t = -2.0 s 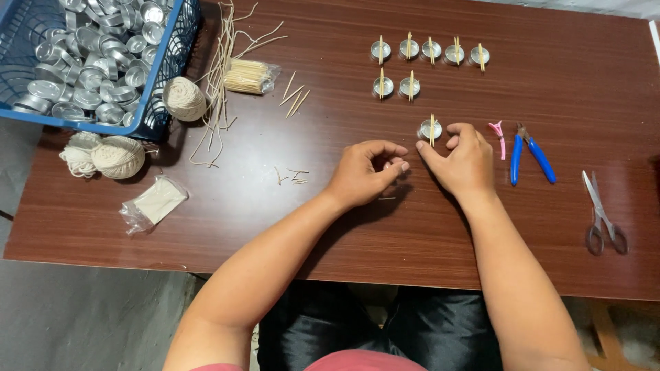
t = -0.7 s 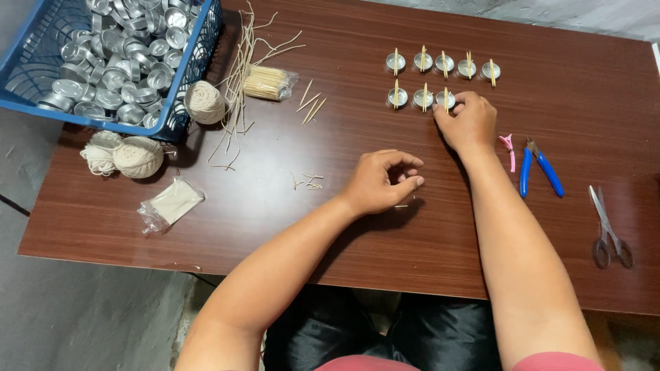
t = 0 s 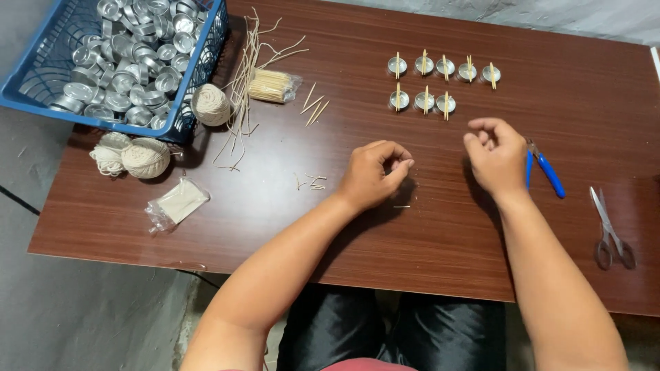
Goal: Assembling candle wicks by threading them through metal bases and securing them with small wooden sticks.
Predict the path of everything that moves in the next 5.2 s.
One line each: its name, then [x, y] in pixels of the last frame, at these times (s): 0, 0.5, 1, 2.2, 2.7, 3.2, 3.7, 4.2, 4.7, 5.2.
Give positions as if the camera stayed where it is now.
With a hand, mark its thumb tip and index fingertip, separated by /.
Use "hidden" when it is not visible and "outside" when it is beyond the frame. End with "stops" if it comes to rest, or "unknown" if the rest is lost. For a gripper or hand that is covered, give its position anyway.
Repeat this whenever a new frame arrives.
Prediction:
pair of wooden toothpicks: [318, 112] [318, 112] [318, 112] [318, 112] [319, 116] [430, 211] [527, 168] [571, 169] [585, 170] [560, 169]
left hand: [409, 162]/[408, 162] [399, 202]/[389, 188] [399, 205]/[396, 201] [307, 122]/[303, 119] [307, 114]/[300, 113] [413, 218]/[405, 211] [358, 189]/[358, 175] [303, 182]/[305, 184] [309, 172]/[313, 166] [326, 163]/[329, 158]
right hand: [470, 138]/[472, 127] [471, 171]/[467, 168] [472, 173]/[471, 169] [470, 173]/[469, 170] [474, 172]/[472, 170] [423, 215]/[419, 196] [530, 165]/[519, 163] [581, 169]/[565, 166] [598, 168]/[583, 167] [569, 165]/[555, 164]

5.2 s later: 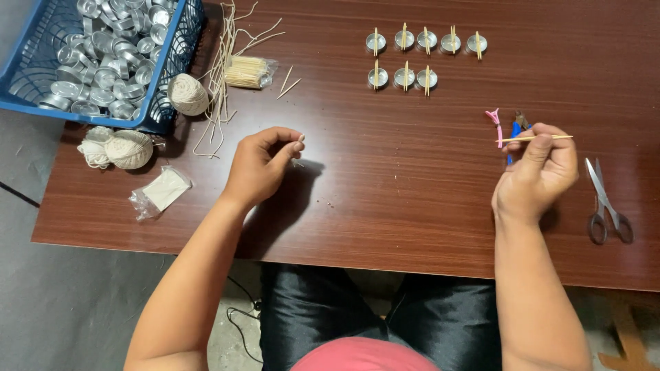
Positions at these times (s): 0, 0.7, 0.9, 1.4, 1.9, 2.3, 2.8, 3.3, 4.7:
pair of wooden toothpicks: [534, 138] [448, 160] [449, 159] [453, 158] [437, 160] [433, 162] [421, 173] [419, 175] [408, 173]
short cotton wick piece: hidden hidden hidden hidden [407, 140] [396, 147] [411, 162] [409, 167] [413, 172]
left hand: [299, 146]/[302, 141] [280, 153]/[285, 147] [281, 154]/[284, 133] [292, 148]/[293, 126] [404, 144]/[406, 137] [395, 152]/[397, 146] [406, 166]/[408, 160] [407, 167]/[410, 164] [412, 180]/[412, 167]
right hand: [546, 134]/[535, 134] [443, 153]/[442, 149] [445, 152]/[443, 148] [449, 151]/[447, 141] [433, 156]/[436, 152] [429, 162]/[431, 160] [418, 176]/[415, 171] stops

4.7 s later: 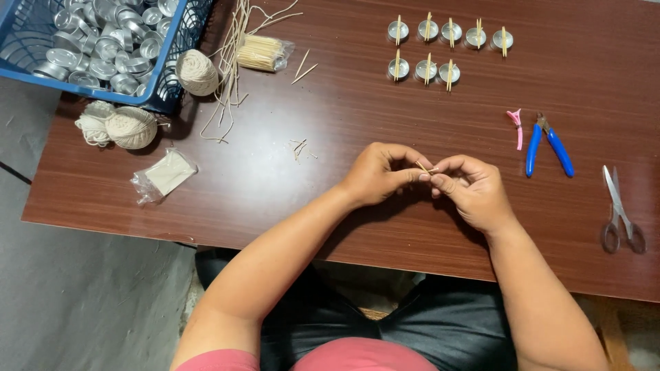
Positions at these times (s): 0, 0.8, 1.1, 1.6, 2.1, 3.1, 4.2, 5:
pair of wooden toothpicks: [426, 170] [424, 163] [426, 162] [430, 154] [429, 156] [432, 168] [434, 167] [437, 176]
short cotton wick piece: [431, 169] [429, 161] [428, 159] [429, 153] [433, 153] [433, 170] [434, 171] [438, 178]
left hand: [430, 178]/[431, 165] [425, 169]/[426, 157] [427, 169]/[425, 134] [429, 160]/[430, 156] [432, 164]/[431, 159] [432, 175]/[436, 174] [432, 172]/[425, 161] [436, 180]/[430, 170]
right hand: [432, 178]/[433, 170] [432, 167]/[426, 164] [432, 165]/[428, 163] [438, 158]/[433, 158] [430, 165]/[426, 167] [436, 166]/[430, 161] [435, 166]/[434, 160] [443, 166]/[436, 170]

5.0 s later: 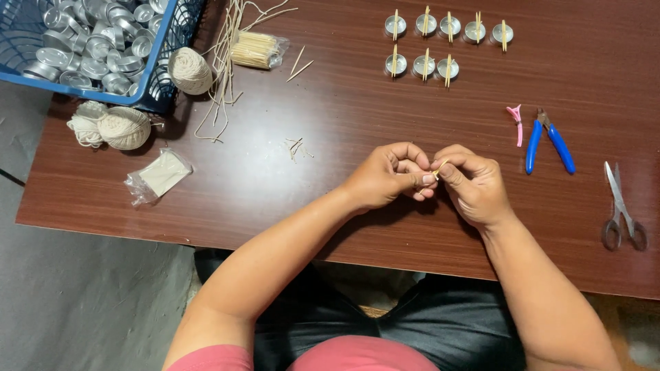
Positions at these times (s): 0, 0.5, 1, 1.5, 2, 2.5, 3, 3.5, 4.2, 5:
pair of wooden toothpicks: [435, 174] [435, 169] [436, 172] [435, 170] [426, 149] [420, 141] [420, 142] [419, 140] [438, 168] [438, 161]
short cotton wick piece: [436, 176] [439, 172] [440, 173] [440, 171] [427, 154] [421, 145] [420, 146] [419, 144] [437, 174] [437, 164]
left hand: [434, 178]/[428, 167] [431, 177]/[434, 171] [434, 177]/[437, 176] [434, 173]/[437, 175] [422, 159]/[427, 162] [418, 151]/[420, 155] [418, 153]/[421, 158] [416, 151]/[419, 157] [431, 175]/[434, 178] [429, 166]/[436, 152]
right hand: [441, 164]/[434, 168] [440, 158]/[435, 161] [444, 159]/[437, 164] [439, 157]/[435, 162] [502, 133]/[497, 120] [458, 158]/[450, 136] [447, 276]/[459, 246] [456, 280]/[453, 276] [450, 159]/[440, 155] [440, 160]/[436, 159]

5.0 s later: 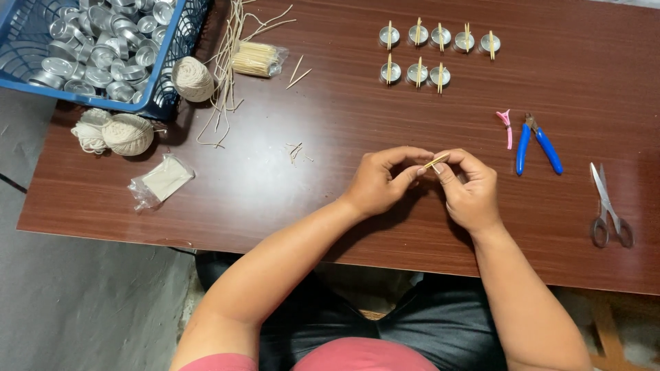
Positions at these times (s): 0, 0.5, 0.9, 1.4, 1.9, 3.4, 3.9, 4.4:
pair of wooden toothpicks: [433, 163] [431, 156] [432, 157] [435, 162] [434, 172] [433, 178] [437, 176] [436, 173]
short cotton wick piece: [432, 165] [432, 163] [432, 163] [433, 168] [434, 182] stops
left hand: [425, 167]/[431, 153] [420, 164]/[429, 154] [417, 164]/[427, 154] [418, 168]/[429, 159] [415, 177]/[433, 175] [417, 181]/[427, 184] [419, 178]/[425, 176] [419, 176]/[422, 171]
right hand: [435, 162]/[431, 161] [430, 166]/[446, 138] [437, 159]/[444, 149] [438, 162]/[439, 158] [437, 170]/[442, 158] [437, 175]/[432, 178] [435, 181]/[433, 175] [431, 174]/[428, 173]

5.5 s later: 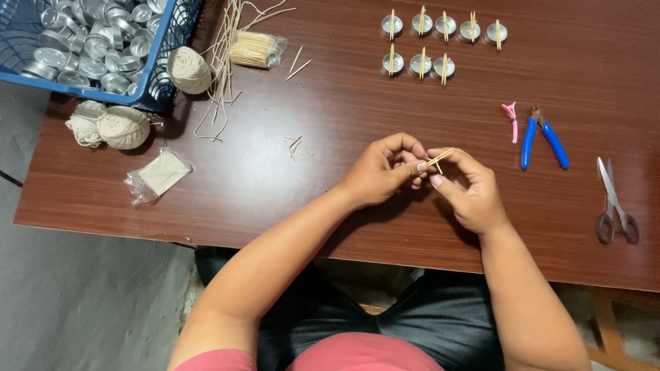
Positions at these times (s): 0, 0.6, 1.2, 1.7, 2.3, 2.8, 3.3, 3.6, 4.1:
pair of wooden toothpicks: [436, 160] [437, 159] [435, 157] [436, 161] [432, 148] [430, 145] [435, 149] stops
short cotton wick piece: [438, 167] [439, 166] [437, 163] [438, 164] [432, 151] [431, 145] [435, 151] [435, 151] [440, 153]
left hand: [426, 164]/[425, 154] [428, 165]/[435, 153] [429, 161]/[434, 153] [427, 168]/[431, 161] [422, 156]/[418, 145] [421, 157]/[414, 145] [427, 163]/[416, 153] stops
right hand: [431, 177]/[429, 155] [430, 168]/[430, 172] [436, 161]/[446, 158] [436, 161]/[439, 159] [436, 164]/[433, 165] [432, 162]/[428, 164] [436, 157]/[427, 164] [438, 159]/[429, 159] [437, 163]/[434, 168]

